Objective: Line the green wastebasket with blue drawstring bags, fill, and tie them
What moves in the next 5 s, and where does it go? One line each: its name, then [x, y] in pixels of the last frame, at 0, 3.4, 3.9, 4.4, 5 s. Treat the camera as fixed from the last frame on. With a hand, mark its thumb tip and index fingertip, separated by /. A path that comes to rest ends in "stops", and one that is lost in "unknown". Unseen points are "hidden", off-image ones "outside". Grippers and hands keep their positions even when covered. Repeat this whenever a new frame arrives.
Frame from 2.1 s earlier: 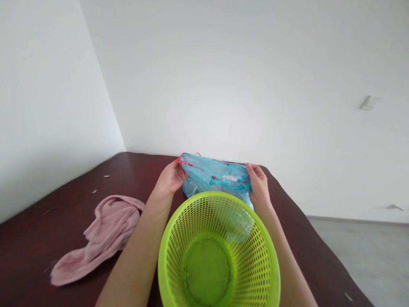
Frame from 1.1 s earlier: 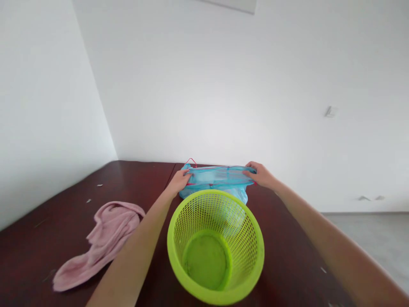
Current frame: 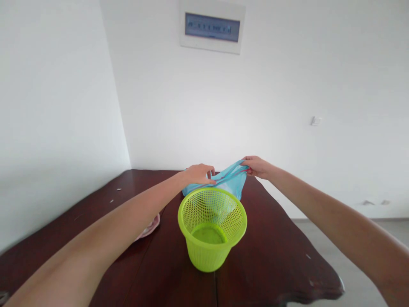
blue drawstring bag, untied: [227, 182] [206, 167] [221, 177] [245, 200] [247, 217]
white and orange plastic bag: hidden hidden [197, 176] [179, 164] [207, 160]
right hand: [236, 166]/[241, 165] [221, 176]/[223, 177] [250, 178]/[249, 179] [266, 196]/[267, 200] [235, 201]/[264, 160]

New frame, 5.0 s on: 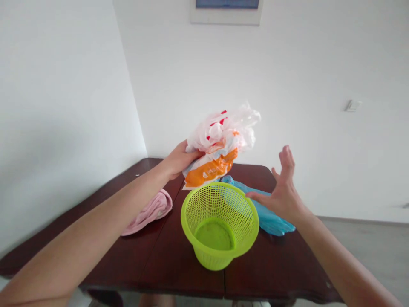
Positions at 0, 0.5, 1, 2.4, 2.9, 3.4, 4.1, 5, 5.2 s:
white and orange plastic bag: [217, 148] [212, 191] [219, 228] [254, 188] [257, 187] [259, 180] [191, 160] [187, 179] [187, 179]
blue bag with knotted red drawstring: [201, 171] [201, 171] [201, 171] [201, 171] [201, 171] [201, 171] [201, 171] [216, 168] [220, 168]
left hand: [208, 152]/[209, 145] [209, 190]/[216, 176] [203, 230]/[204, 225] [159, 213]/[152, 197] [147, 220]/[148, 207] stops
right hand: [246, 194]/[285, 150] [218, 185]/[213, 177] [213, 215]/[212, 211] [251, 183]/[261, 182] [255, 183]/[270, 179] [268, 177]/[274, 180] [199, 156]/[201, 152] [223, 179]/[224, 176] [229, 177]/[231, 174]

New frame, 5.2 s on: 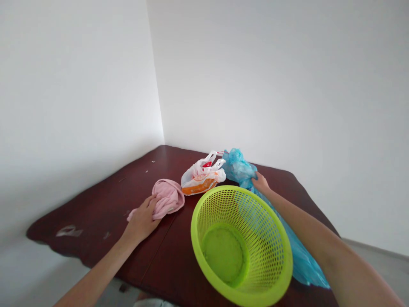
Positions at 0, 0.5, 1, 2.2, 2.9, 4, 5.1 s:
blue bag with knotted red drawstring: [240, 168] [250, 176] [260, 166] outside outside outside outside
left hand: [158, 213]/[160, 199] [158, 212]/[160, 199] [162, 210]/[158, 191] outside outside [223, 293]/[216, 294] outside
right hand: [248, 180]/[250, 177] [241, 185]/[246, 169] [262, 167]/[266, 159] outside outside [284, 290]/[268, 279] [310, 293]/outside

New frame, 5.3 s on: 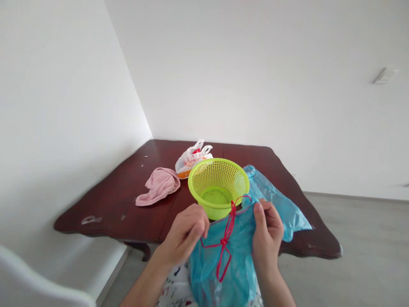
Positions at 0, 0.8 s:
left hand: [202, 228]/[200, 243] [167, 212]/[169, 226]
right hand: [258, 202]/[255, 215] [270, 198]/[269, 209]

